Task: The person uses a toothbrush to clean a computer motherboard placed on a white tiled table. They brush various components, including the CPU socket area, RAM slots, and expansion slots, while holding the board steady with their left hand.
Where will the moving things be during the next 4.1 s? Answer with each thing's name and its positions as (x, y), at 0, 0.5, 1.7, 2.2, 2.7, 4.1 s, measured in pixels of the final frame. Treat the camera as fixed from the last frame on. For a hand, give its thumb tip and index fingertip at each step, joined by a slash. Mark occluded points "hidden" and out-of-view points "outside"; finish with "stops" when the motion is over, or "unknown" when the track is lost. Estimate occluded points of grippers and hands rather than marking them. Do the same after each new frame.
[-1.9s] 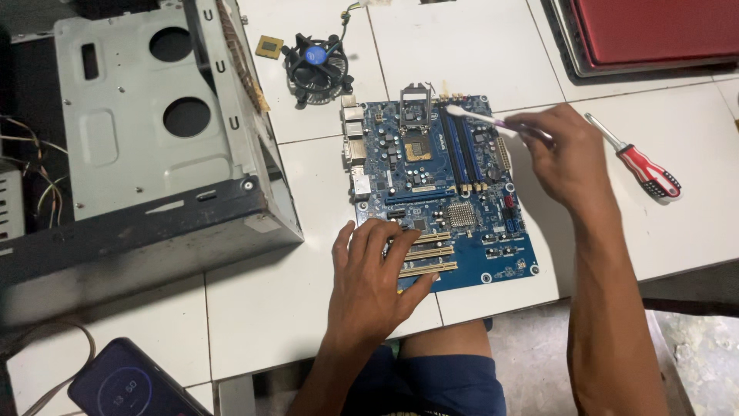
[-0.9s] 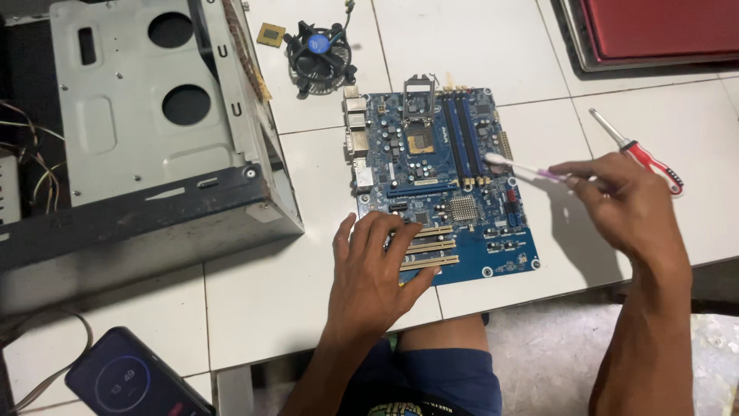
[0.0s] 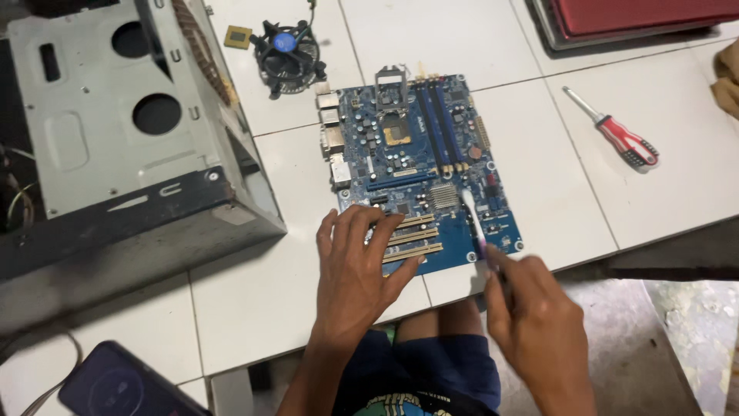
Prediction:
white and purple toothbrush: (484, 246) (476, 250) (494, 221) (461, 202) (452, 207) (465, 246)
left hand: (418, 255)/(399, 219) (418, 255)/(400, 217) (416, 252)/(398, 216) (420, 258)/(382, 212) (419, 257)/(383, 214) (419, 254)/(392, 223)
right hand: (494, 280)/(487, 245) (481, 279)/(476, 252) (529, 240)/(505, 215) (502, 219)/(470, 197) (497, 222)/(460, 204) (476, 283)/(474, 249)

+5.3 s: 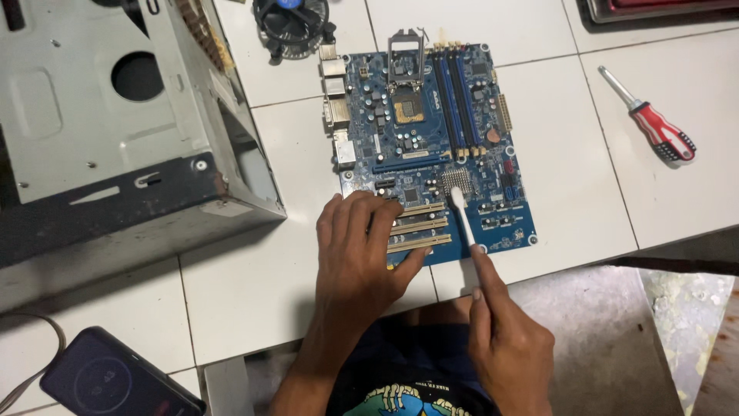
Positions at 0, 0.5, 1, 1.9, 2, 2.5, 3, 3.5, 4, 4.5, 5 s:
white and purple toothbrush: (472, 243) (474, 221) (481, 232) (404, 271) (429, 258) (434, 281) (437, 291) (431, 296) (509, 266) (434, 268) (462, 266)
left hand: (424, 249)/(399, 213) (428, 246)/(399, 212) (428, 248)/(400, 216) (383, 258)/(369, 200) (393, 260)/(371, 210) (392, 257)/(376, 219) (393, 259)/(378, 219) (374, 260)/(376, 219) (369, 258)/(373, 216) (362, 255)/(375, 217) (351, 243)/(372, 216)
right hand: (482, 294)/(477, 251) (484, 270)/(479, 230) (489, 284)/(492, 240) (426, 329)/(412, 285) (450, 315)/(442, 271) (452, 333)/(445, 294) (462, 342)/(451, 303) (452, 344)/(444, 310) (543, 290)/(514, 269) (465, 287)/(443, 267) (497, 283)/(474, 265)

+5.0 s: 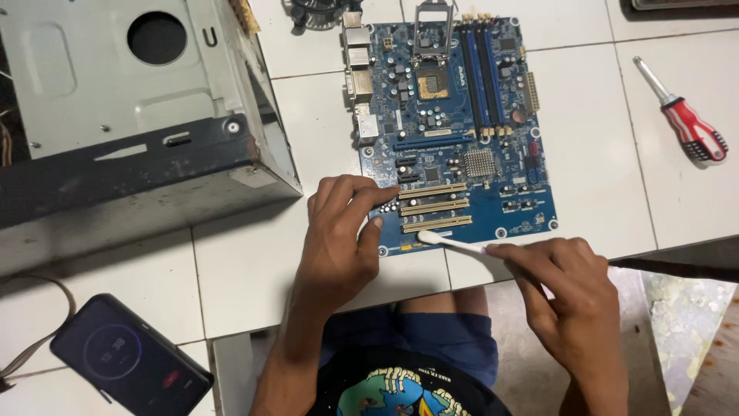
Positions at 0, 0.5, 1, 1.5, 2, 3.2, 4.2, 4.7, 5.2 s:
white and purple toothbrush: (482, 250) (420, 262) (423, 289) (505, 270) (488, 252) (432, 227) (407, 174) (408, 171) (418, 138)
left hand: (372, 221)/(394, 194) (348, 230)/(396, 191) (364, 217)/(397, 197) (420, 224)/(399, 198) stops
right hand: (517, 267)/(494, 248) (450, 316)/(431, 279) (434, 330)/(428, 296) (509, 303)/(513, 279) (507, 291)/(499, 258) (453, 265)/(443, 233) (424, 194)/(408, 173) (425, 198)/(408, 176) (455, 163)/(427, 135)

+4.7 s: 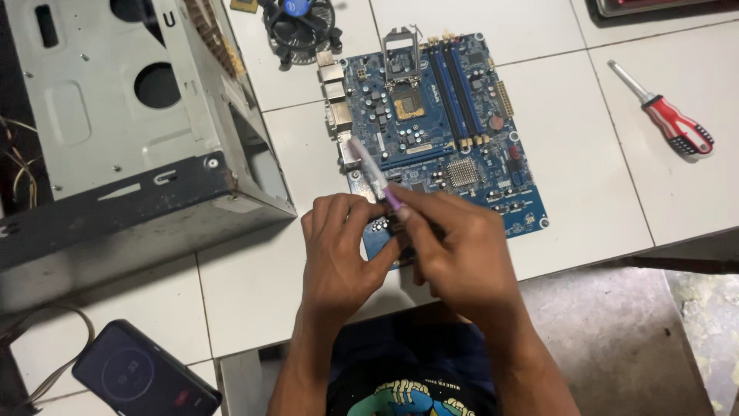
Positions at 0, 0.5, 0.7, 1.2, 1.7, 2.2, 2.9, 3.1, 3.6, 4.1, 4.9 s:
white and purple toothbrush: (385, 188) (394, 158) (400, 131) (458, 114) (477, 106) (565, 173) (578, 173) (577, 172) (571, 174) (572, 177) (512, 253)
small square CPU chip: (244, 5) (244, 5) (244, 5) (244, 5) (244, 5) (244, 5) hidden hidden hidden hidden (417, 200)
black CPU cooler fan with blue center: (299, 23) (299, 23) (299, 23) (299, 23) (299, 23) (299, 23) (299, 23) (299, 23) (323, 21) (353, 15) (353, 15)
left hand: (406, 238)/(385, 219) (405, 240)/(385, 216) (407, 239)/(384, 216) (408, 236)/(387, 214) (408, 243)/(386, 217) (409, 242)/(388, 217) outside outside outside outside (408, 191)/(423, 185)
right hand: (403, 211)/(385, 193) (433, 176)/(401, 153) (437, 130)/(409, 123) (502, 138)/(461, 111) (503, 124)/(479, 108) (583, 192)/(583, 165) (599, 196)/(595, 174) (597, 194)/(593, 172) (592, 197)/(587, 176) (593, 200)/(589, 179) (526, 282)/(514, 258)

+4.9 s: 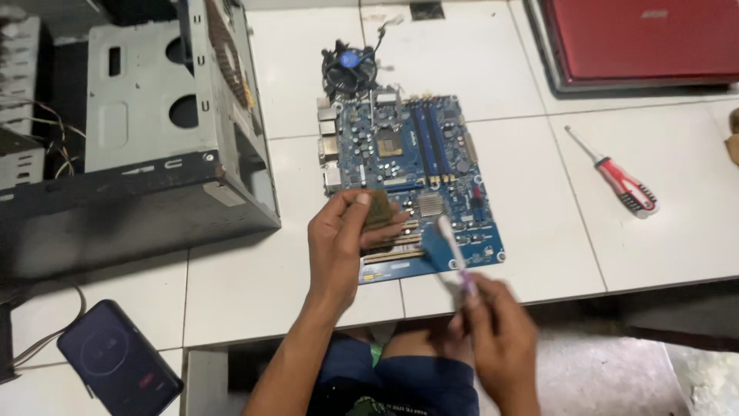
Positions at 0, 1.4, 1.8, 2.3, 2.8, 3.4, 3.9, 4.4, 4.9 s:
white and purple toothbrush: (463, 272) (463, 293) (443, 287) (445, 283) (485, 276) (435, 296) (433, 299) (441, 297) (438, 304)
small square CPU chip: (375, 210) (384, 252) (388, 240) (398, 250) (444, 294) (394, 248) (397, 249) (396, 252) (385, 243)
left hand: (367, 200)/(381, 199) (395, 256)/(395, 237) (392, 254)/(400, 223) (394, 260)/(409, 234) (433, 315)/(450, 271) (392, 263)/(404, 228) (395, 263)/(411, 233) (395, 267)/(410, 237) (385, 260)/(396, 228)
right hand: (472, 298)/(465, 278) (466, 317)/(457, 288) (450, 313)/(449, 282) (453, 307)/(449, 276) (471, 298)/(465, 296) (441, 320)/(441, 288) (449, 332)/(434, 299) (449, 324)/(442, 289) (451, 328)/(440, 296)

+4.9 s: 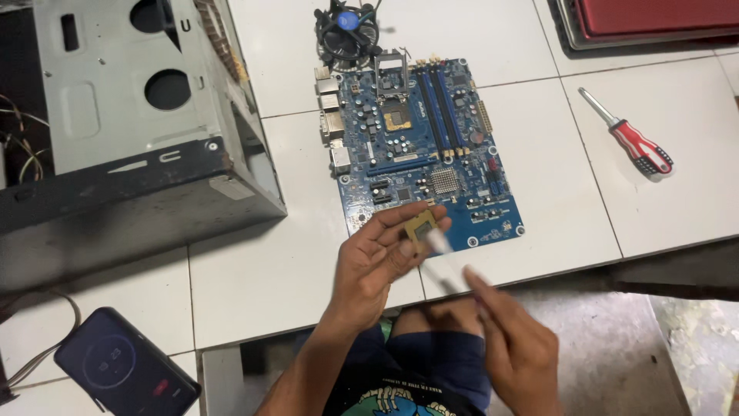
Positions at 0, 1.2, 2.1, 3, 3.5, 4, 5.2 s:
white and purple toothbrush: (470, 287) (463, 264) (448, 282) (475, 238) (437, 148) (439, 154) (466, 131)
blue motherboard: (423, 159) (423, 159) (423, 159) (423, 159) (411, 158) (412, 154) (419, 143)
small square CPU chip: (423, 230) (437, 235) (419, 229) (337, 201) (351, 197) (349, 188) hidden
left hand: (419, 247)/(425, 210) (434, 250)/(438, 208) (416, 245)/(423, 204) (342, 204)/(348, 180) (362, 202)/(349, 181) (430, 231)/(412, 201) (419, 162)/(414, 156)
right hand: (485, 310)/(472, 279) (473, 297)/(465, 260) (463, 316)/(450, 280) (488, 275)/(482, 237) (456, 168)/(443, 150) (457, 179)/(445, 162) (490, 145)/(470, 134)

